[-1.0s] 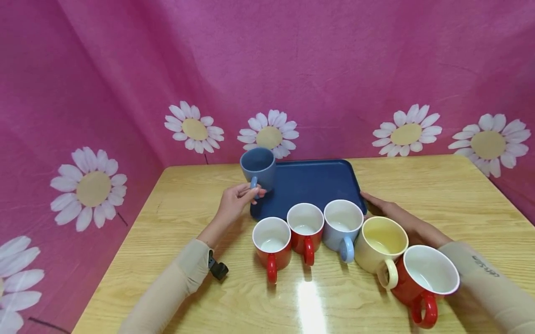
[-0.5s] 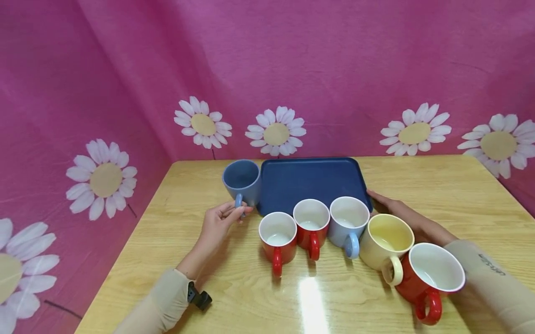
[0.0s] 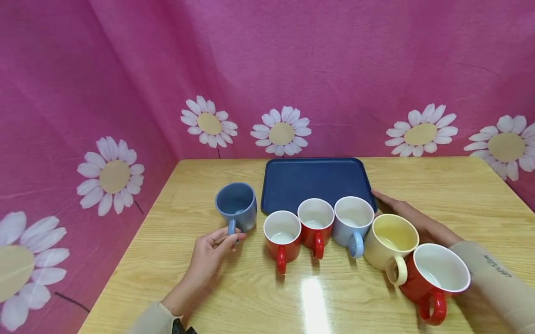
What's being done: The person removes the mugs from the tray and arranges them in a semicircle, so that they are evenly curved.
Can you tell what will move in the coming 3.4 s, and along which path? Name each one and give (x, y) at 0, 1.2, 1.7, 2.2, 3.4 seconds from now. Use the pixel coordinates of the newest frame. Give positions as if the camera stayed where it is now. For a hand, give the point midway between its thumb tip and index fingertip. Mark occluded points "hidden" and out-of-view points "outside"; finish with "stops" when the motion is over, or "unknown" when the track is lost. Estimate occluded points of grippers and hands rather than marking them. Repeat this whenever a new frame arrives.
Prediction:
dark blue mug: (237, 207) (240, 236) (242, 246) (246, 254) (251, 260)
left hand: (245, 229) (243, 261) (248, 275) (255, 288) (263, 295)

